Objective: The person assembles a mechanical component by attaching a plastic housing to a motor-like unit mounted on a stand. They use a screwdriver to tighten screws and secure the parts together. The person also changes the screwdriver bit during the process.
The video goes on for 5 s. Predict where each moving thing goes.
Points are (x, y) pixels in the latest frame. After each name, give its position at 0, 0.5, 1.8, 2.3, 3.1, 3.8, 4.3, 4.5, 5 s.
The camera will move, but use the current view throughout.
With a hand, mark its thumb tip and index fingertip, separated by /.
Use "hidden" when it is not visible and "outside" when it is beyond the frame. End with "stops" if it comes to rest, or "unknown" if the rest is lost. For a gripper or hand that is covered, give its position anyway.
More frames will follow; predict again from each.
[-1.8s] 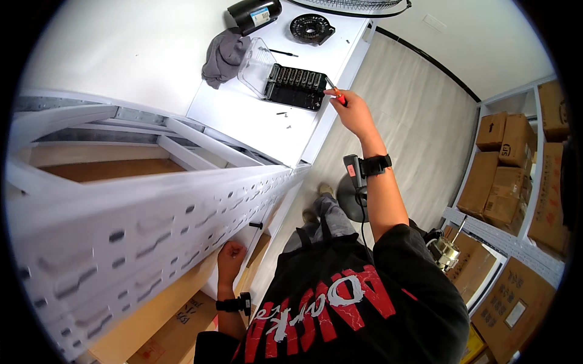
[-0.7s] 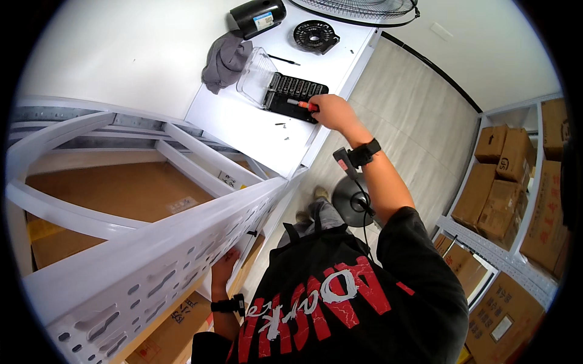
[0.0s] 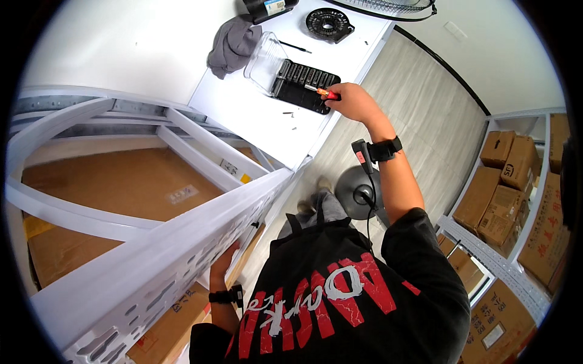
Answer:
red and black screwdriver: (328, 94) (323, 96) (361, 287) (388, 303) (406, 282) (456, 258) (473, 228) (473, 204) (490, 122)
left hand: (235, 242)/(233, 243) (235, 238)/(235, 239) (264, 249)/(265, 246) (291, 253)/(291, 251) (290, 264)/(289, 264) (323, 266)/(322, 261) (333, 265)/(333, 264) (342, 270)/(343, 270) (396, 259)/(396, 259)
right hand: (329, 105)/(328, 99) (323, 106)/(323, 97) (352, 294)/(356, 284) (384, 306)/(388, 303) (403, 286)/(400, 278) (453, 262)/(453, 258) (471, 231)/(472, 231) (469, 207)/(473, 207) (488, 127)/(490, 130)

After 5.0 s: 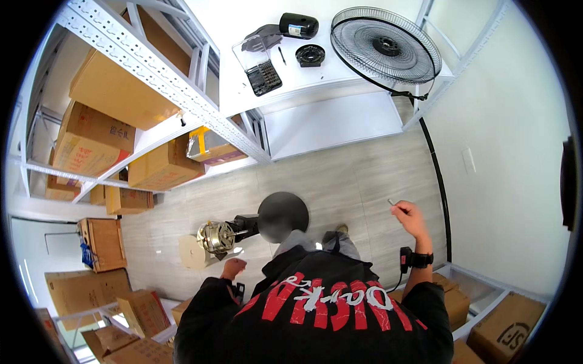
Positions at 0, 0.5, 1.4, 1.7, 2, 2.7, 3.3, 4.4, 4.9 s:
red and black screwdriver: (397, 207) (372, 147) (313, 79) (298, 78) (291, 79) (304, 53) (311, 48) (295, 68) (292, 87)
left hand: (245, 263)/(245, 264) (287, 258)/(288, 259) (301, 229)/(302, 226) (316, 242)/(317, 240) (296, 230)/(296, 230) (254, 99)/(253, 97) (259, 96)/(258, 93) (273, 79)/(273, 79) (276, 100)/(278, 100)
right hand: (390, 208)/(393, 215) (370, 152)/(372, 150) (319, 79)/(309, 78) (305, 77)/(293, 78) (297, 77)/(287, 79) (308, 53)/(301, 52) (315, 49)/(308, 46) (300, 65)/(293, 67) (298, 83)/(292, 85)

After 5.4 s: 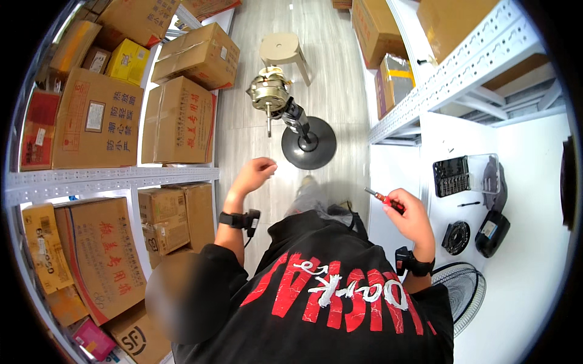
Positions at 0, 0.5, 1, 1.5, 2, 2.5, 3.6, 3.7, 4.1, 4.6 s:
red and black screwdriver: (386, 200) (333, 155) (317, 146) (294, 161) (220, 149) (219, 146) (242, 48) (238, 52) (209, 91) (210, 217)
metal screwdriver bit: hidden hidden hidden hidden hidden (275, 85) (261, 33) (262, 28) (205, 52) (208, 210)
left hand: (276, 167)/(276, 167) (215, 134)/(219, 135) (249, 83)/(253, 85) (283, 85)/(288, 89) (279, 88)/(288, 92) (272, 85)/(277, 85) (262, 30)/(264, 32) (259, 29)/(260, 30) (206, 51)/(201, 55) (208, 205)/(207, 214)
right hand: (386, 208)/(390, 202) (322, 155)/(333, 166) (304, 142)/(306, 146) (289, 155)/(290, 158) (226, 142)/(230, 147) (224, 138)/(228, 142) (234, 50)/(249, 46) (230, 55)/(245, 51) (203, 93)/(214, 85) (202, 215)/(214, 212)

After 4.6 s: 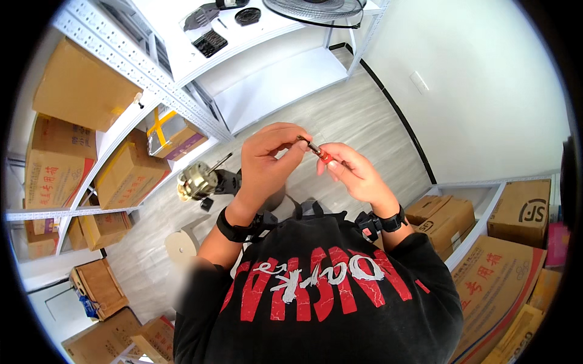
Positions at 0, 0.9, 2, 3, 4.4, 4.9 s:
red and black screwdriver: (324, 157) (401, 102) (396, 26) (396, 20) (396, 17) (390, 17)
metal screwdriver bit: (303, 140) hidden (382, 14) (378, 4) outside (368, 0)
left hand: (298, 143)/(307, 138) (391, 76)/(395, 83) (394, 22)/(395, 20) (395, 16)/(396, 16) (393, 9)/(393, 10) (388, 10)/(389, 10)
right hand: (328, 166)/(316, 156) (406, 107)/(392, 107) (398, 32)/(389, 29) (401, 24)/(394, 26) (400, 19)/(402, 30) (397, 24)/(397, 31)

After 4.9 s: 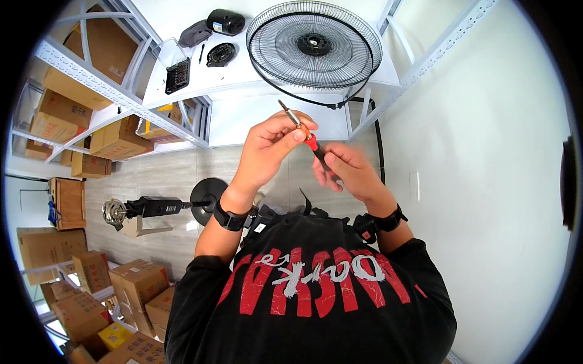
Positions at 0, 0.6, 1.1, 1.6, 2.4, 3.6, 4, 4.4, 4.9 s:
metal screwdriver bit: (281, 104) (288, 110) (290, 104) (288, 111) hidden (283, 117) stops
left hand: (303, 133)/(310, 131) (306, 138)/(302, 132) (299, 130)/(300, 122) (293, 124)/(292, 120) (275, 110)/(289, 110) (271, 110)/(284, 109) (282, 113)/(294, 114) (288, 114)/(300, 117) (289, 123)/(301, 118)

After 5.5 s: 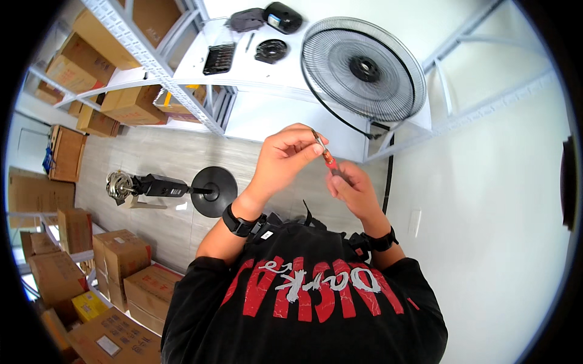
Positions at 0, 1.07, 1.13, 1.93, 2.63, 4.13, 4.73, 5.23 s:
red and black screwdriver: (330, 161) (241, 83) (247, 79) (281, 49) (224, 63) (226, 56) stops
metal screwdriver bit: (315, 134) (228, 67) (234, 60) (273, 39) (211, 66) (208, 58) stops
left hand: (319, 150)/(324, 144) (206, 106)/(208, 103) (215, 101)/(216, 96) (206, 73)/(207, 68) (195, 93)/(196, 90) (209, 76)/(206, 72) (214, 67)/(211, 67) (209, 73)/(210, 70)
right hand: (330, 179)/(329, 181) (244, 97)/(238, 90) (248, 88)/(244, 80) (276, 58)/(275, 55) (229, 63)/(227, 59) (230, 58)/(227, 52) (234, 56)/(231, 50) (234, 55)/(231, 50)

